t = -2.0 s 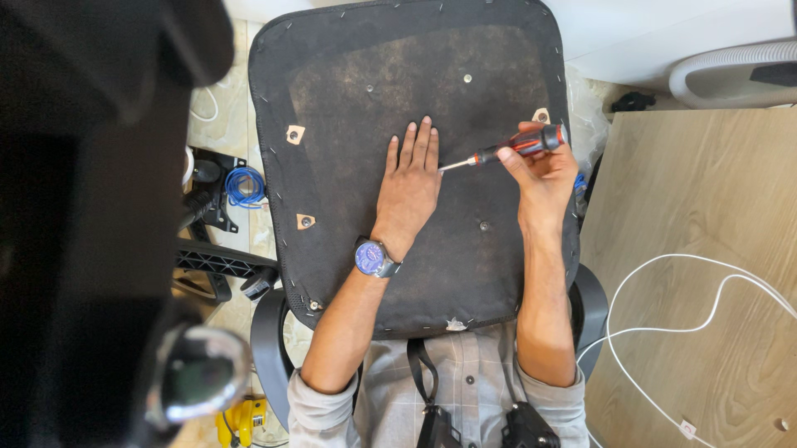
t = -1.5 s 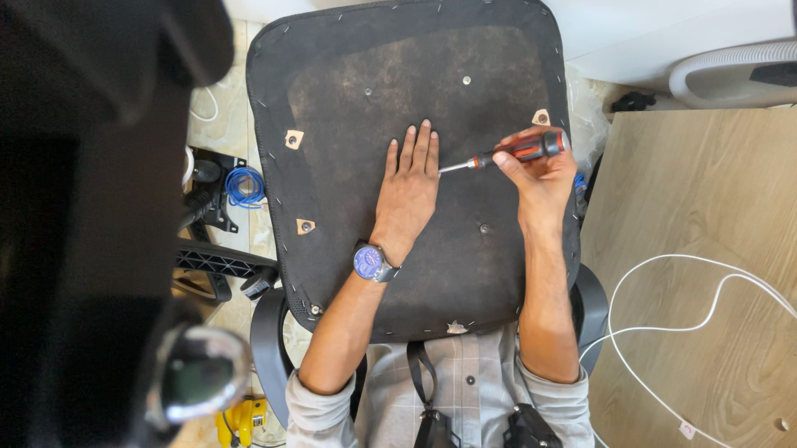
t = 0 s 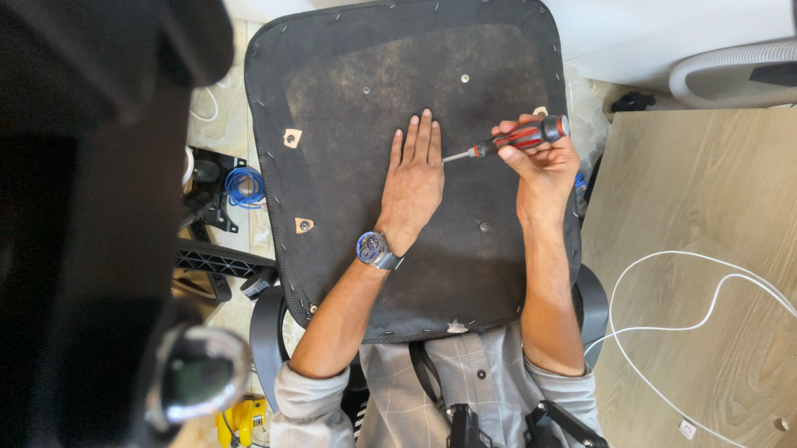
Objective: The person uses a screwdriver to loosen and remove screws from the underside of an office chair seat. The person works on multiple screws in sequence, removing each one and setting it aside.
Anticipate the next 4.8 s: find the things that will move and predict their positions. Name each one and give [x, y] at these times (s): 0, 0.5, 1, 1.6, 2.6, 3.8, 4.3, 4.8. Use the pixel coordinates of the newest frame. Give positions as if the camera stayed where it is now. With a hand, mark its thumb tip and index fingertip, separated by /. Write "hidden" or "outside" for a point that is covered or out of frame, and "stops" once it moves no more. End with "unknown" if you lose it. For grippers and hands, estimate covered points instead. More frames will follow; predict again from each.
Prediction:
red and black screwdriver: [508, 141] [508, 143] [509, 150] [507, 137] [509, 157] [506, 154] [505, 152] [505, 147]
right hand: [499, 149]/[525, 117] [504, 145]/[532, 119] [493, 145]/[522, 120] [506, 152]/[526, 119] [503, 151]/[529, 126] [509, 152]/[530, 129] [501, 166]/[519, 133] [500, 158]/[525, 125]

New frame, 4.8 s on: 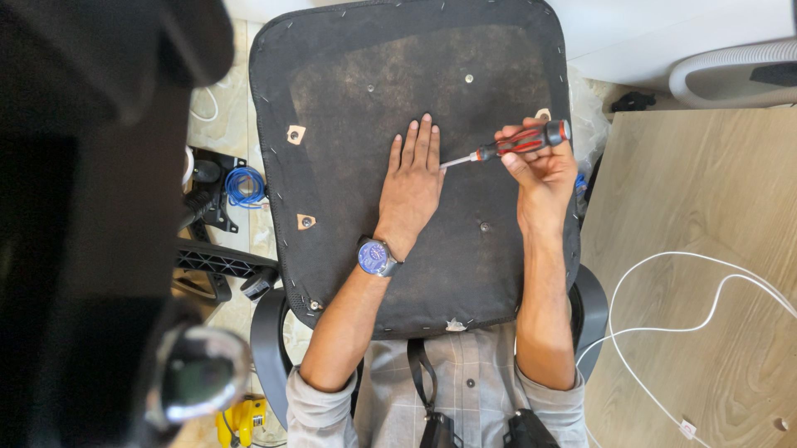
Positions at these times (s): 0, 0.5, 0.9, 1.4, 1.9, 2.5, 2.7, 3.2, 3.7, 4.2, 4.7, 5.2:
red and black screwdriver: [508, 146] [511, 165] stops
right hand: [503, 157]/[529, 124] [493, 166]/[522, 134] [499, 164]/[526, 139] [499, 166]/[520, 136] [497, 179]/[521, 148] [502, 170]/[526, 143] [502, 167]/[525, 152] [498, 176]/[523, 146] [498, 173]/[521, 146] [501, 166]/[527, 140] [502, 166]/[528, 149] [505, 174]/[529, 146]

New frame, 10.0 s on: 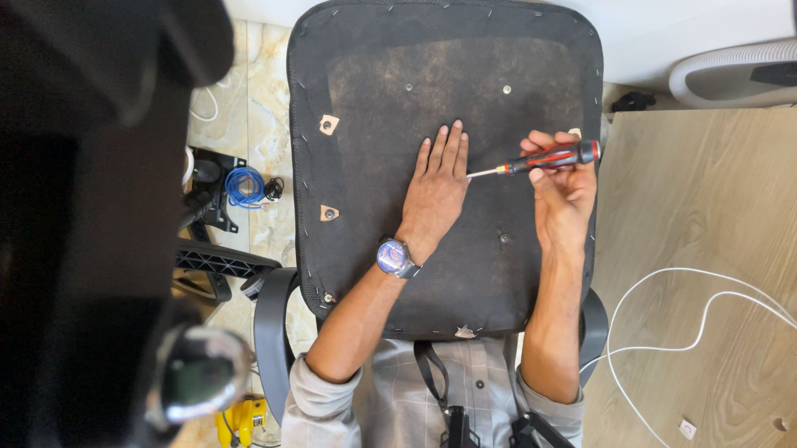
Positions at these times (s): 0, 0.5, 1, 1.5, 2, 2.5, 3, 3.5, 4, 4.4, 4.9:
right hand: [531, 176]/[558, 145] [536, 167]/[561, 140] [525, 159]/[550, 139] [534, 168]/[556, 137] [523, 163]/[553, 139] [527, 167]/[552, 137] [523, 161]/[550, 133] [530, 166]/[553, 138] stops

